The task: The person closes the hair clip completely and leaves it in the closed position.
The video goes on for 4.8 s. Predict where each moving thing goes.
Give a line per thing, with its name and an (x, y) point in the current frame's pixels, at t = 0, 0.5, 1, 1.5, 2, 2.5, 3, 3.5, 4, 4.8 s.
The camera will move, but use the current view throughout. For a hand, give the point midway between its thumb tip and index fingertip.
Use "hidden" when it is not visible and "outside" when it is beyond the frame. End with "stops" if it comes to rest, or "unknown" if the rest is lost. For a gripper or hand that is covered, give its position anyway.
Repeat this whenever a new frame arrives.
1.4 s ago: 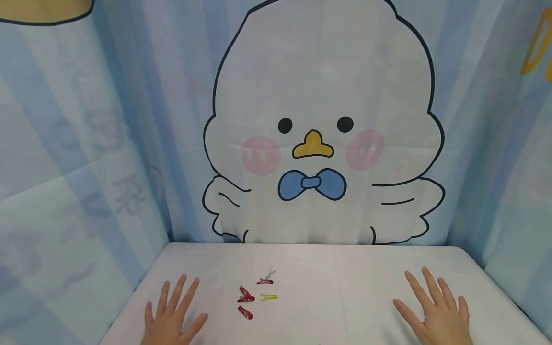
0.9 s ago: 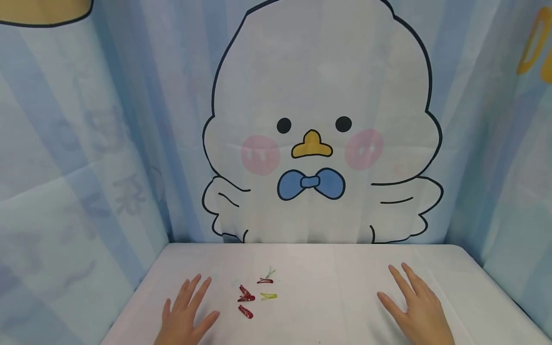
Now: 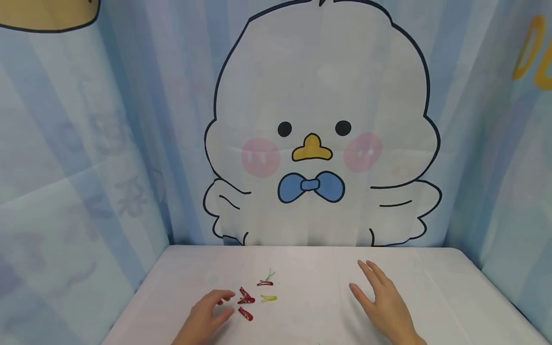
red hair clip: (246, 313) (246, 313) (246, 314) (246, 313) (248, 312) (266, 302) (283, 297) (289, 290) (293, 289) (297, 295)
left hand: (238, 300) (241, 304) (245, 307) (244, 309) (245, 310) (262, 298) (278, 292) (284, 284) (287, 284) (294, 288)
right hand: (355, 270) (341, 265) (335, 266) (329, 267) (326, 269) (321, 275) (318, 278) (311, 282) (305, 282) (302, 289)

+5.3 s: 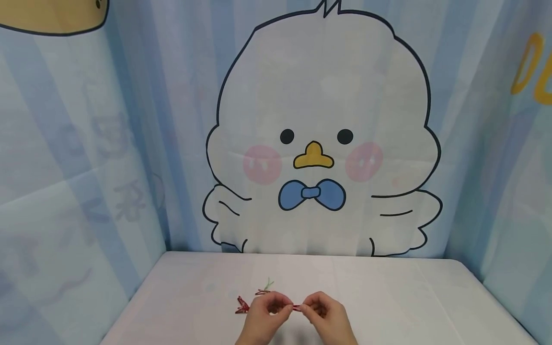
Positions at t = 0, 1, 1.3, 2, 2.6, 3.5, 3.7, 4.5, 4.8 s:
red hair clip: (298, 308) (300, 310) (302, 311) (318, 300) (334, 293) (341, 301) stops
red hair clip: (242, 311) (242, 311) (242, 311) (242, 311) (242, 311) (242, 311) (245, 311) (242, 308) (245, 301)
left hand: (294, 303) (294, 304) (294, 305) (262, 293) (240, 296) (242, 309) (242, 309) (239, 307) (242, 297)
right hand: (302, 302) (298, 309) (300, 309) (320, 300) (336, 293) (343, 299) (343, 297) (348, 292) (344, 288)

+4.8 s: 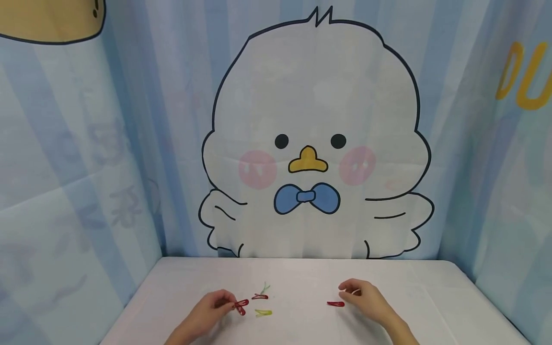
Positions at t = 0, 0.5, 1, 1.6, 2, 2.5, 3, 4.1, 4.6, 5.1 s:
red hair clip: (241, 304) (258, 298) (280, 301) (291, 310) (293, 310) (293, 311) (292, 312) (293, 311) (315, 308) (333, 309)
left hand: (238, 301) (255, 295) (276, 298) (286, 305) (289, 306) (289, 308) (289, 308) (284, 307) (261, 302) (239, 294)
right hand: (340, 290) (327, 288) (310, 294) (298, 303) (297, 306) (298, 307) (298, 308) (299, 309) (319, 308) (337, 308)

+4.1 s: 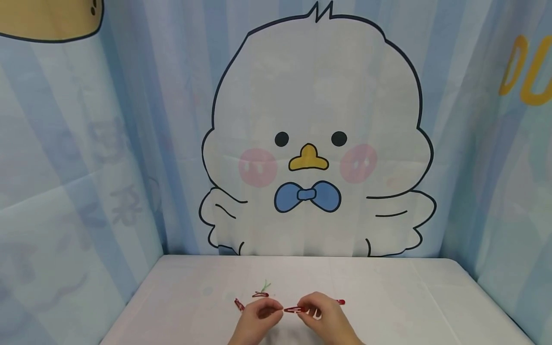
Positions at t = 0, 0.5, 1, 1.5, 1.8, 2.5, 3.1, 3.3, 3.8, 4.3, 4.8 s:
red hair clip: (293, 310) (315, 307) (334, 308) (338, 307) (337, 310) (337, 311) (337, 311) (337, 311) (337, 311) (337, 311) hidden
red hair clip: (240, 305) (240, 305) (240, 305) (240, 305) (240, 305) (240, 306) (242, 305) (240, 301) (243, 294) (256, 295) (270, 302)
left hand: (284, 306) (261, 300) (240, 293) (238, 293) (238, 298) (240, 302) (240, 301) (239, 299) (240, 291) (254, 293) (268, 298)
right hand: (299, 308) (319, 307) (338, 307) (342, 305) (341, 306) (346, 301) (341, 293) (341, 292) (335, 291) (324, 289) (311, 293)

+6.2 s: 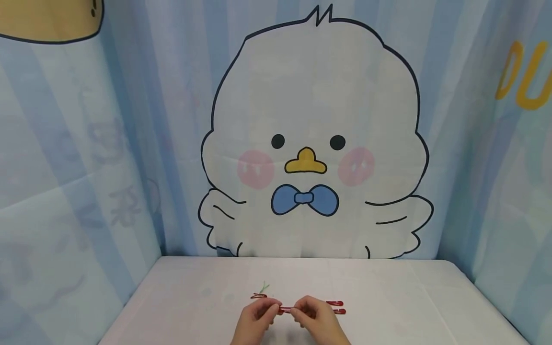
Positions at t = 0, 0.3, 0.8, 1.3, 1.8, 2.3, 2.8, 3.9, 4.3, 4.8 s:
red hair clip: (286, 310) (288, 308) (284, 315) (286, 316) (289, 314) (296, 311) (314, 307) (335, 315) (336, 322) (336, 323)
left hand: (282, 301) (284, 305) (280, 310) (281, 310) (283, 308) (275, 304) (256, 297) (255, 303) (257, 309) (258, 310)
right hand: (292, 308) (293, 307) (290, 313) (287, 312) (288, 313) (297, 308) (314, 305) (336, 314) stops

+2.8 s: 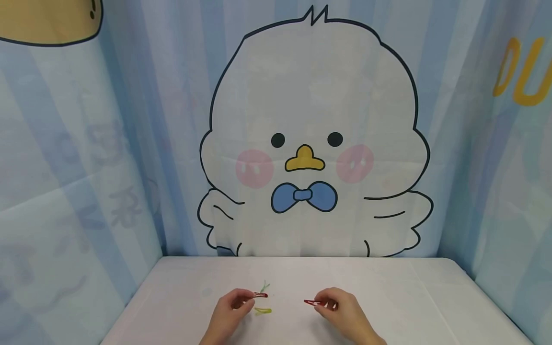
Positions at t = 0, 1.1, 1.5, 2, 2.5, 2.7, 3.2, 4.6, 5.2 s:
red hair clip: (314, 303) (335, 311) (336, 318) stops
yellow hair clip: (263, 310) (263, 310) (263, 310) (264, 311) (263, 310) (262, 308) (266, 308) (287, 308) (290, 306)
left hand: (257, 295) (256, 301) (258, 307) (259, 308) (260, 308) (257, 307) (262, 304) (281, 305) (284, 303)
right hand: (315, 302) (337, 311) (339, 316) (340, 313) (335, 303) (331, 302) (323, 298) (299, 301) (295, 303)

